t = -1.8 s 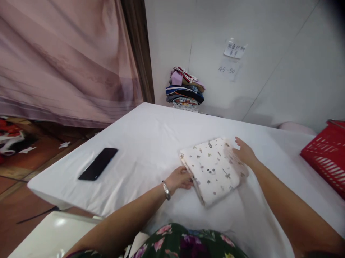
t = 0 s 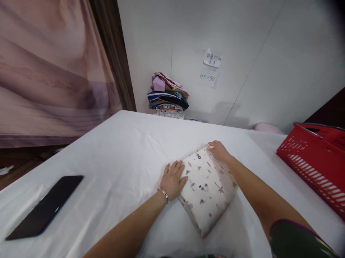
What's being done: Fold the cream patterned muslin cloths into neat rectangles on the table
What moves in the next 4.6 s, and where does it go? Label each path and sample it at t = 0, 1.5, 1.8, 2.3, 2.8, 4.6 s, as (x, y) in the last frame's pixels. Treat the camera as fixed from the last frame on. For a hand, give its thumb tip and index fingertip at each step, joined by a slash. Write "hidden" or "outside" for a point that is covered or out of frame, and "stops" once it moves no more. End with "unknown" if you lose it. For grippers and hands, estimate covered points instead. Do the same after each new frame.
cream patterned muslin cloth: (206, 186) (207, 184) (207, 184) (206, 182) (204, 179) (218, 180)
left hand: (186, 178)/(185, 166) (187, 178)/(186, 167) (187, 177)/(187, 167) (174, 166)/(176, 166) (179, 170)/(175, 165) (196, 188)/(190, 178)
right hand: (211, 149)/(208, 145) (194, 157)/(194, 149) (193, 158)/(194, 150) (189, 178)/(189, 165) (198, 219)/(194, 198) (232, 159)/(240, 153)

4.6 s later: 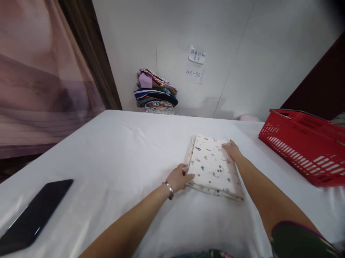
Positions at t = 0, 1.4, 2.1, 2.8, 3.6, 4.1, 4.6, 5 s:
left hand: (194, 173)/(187, 167) (192, 175)/(190, 176) (190, 179)/(189, 179) (189, 174)/(189, 179) (192, 171)/(188, 178) (192, 168)/(189, 179) (193, 166)/(189, 174) (187, 167)/(187, 172)
right hand: (223, 145)/(229, 139) (197, 137)/(199, 140) (193, 136)/(194, 138) (193, 144)/(191, 142) (193, 152)/(196, 157) (196, 156)/(196, 157) (193, 153)/(195, 157) (194, 159)/(190, 156)

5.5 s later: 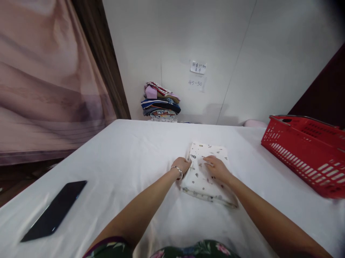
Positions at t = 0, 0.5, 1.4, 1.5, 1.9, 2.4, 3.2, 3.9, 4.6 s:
cream patterned muslin cloth: (208, 171) (208, 171) (208, 173) (208, 174) (209, 173) (208, 174) (207, 170) (202, 158) (198, 155)
left hand: (191, 164)/(189, 167) (191, 159)/(189, 162) (192, 150)/(191, 154) (191, 151)/(190, 154) (193, 146)/(192, 149) (193, 145)/(190, 150) (196, 153)/(189, 156) (191, 145)/(185, 147) (184, 162)/(176, 156)
right hand: (206, 164)/(202, 160) (216, 166)/(214, 160) (208, 153)/(208, 146) (208, 154)/(208, 147) (201, 153)/(200, 145) (199, 154)/(197, 148) (227, 157)/(228, 152) (216, 147)/(219, 140) (220, 168)/(221, 160)

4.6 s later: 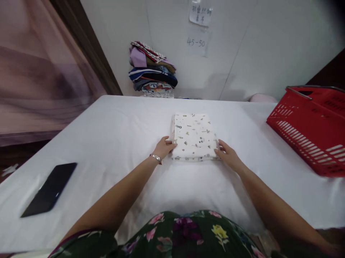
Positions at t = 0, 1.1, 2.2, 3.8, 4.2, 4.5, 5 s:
left hand: (177, 144)/(169, 137) (173, 156)/(176, 152) (178, 149)/(175, 146) (181, 130)/(175, 125) (180, 122)/(177, 122) unknown
right hand: (216, 149)/(218, 140) (208, 156)/(202, 148) (187, 145)/(185, 137) (181, 161)/(177, 152) stops

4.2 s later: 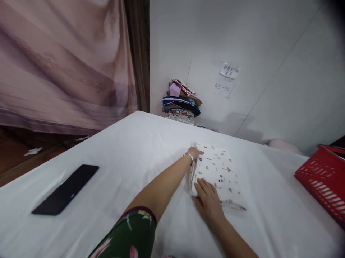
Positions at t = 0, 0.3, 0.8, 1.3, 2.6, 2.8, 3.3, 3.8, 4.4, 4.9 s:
right hand: (198, 196)/(194, 185) (199, 196)/(194, 184) (198, 196)/(194, 183) (220, 180)/(222, 167) (215, 162)/(218, 155) (214, 178)/(217, 166) (217, 184)/(219, 173) (228, 197)/(230, 183) (230, 167)/(232, 162) (223, 150)/(227, 149)

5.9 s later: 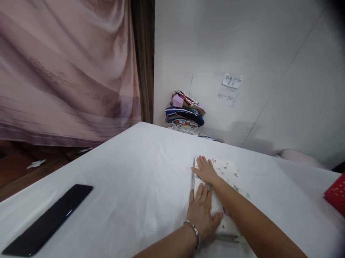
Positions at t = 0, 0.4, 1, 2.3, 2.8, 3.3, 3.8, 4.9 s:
cream patterned muslin cloth: (221, 193) (221, 193) (221, 193) (221, 193) (221, 193) (224, 193) (222, 191) (248, 225)
left hand: (224, 213)/(212, 189) (224, 215)/(212, 188) (223, 214)/(212, 190) (222, 213)/(211, 189) (223, 210)/(212, 188) (216, 200)/(212, 189) (217, 226)/(223, 212) outside
right hand: (193, 168)/(197, 158) (191, 167)/(196, 157) (208, 170)/(211, 161) (224, 173)/(227, 166) (257, 203)/(255, 193) (264, 244)/(260, 220) (265, 239)/(258, 219) (307, 254)/(294, 231)

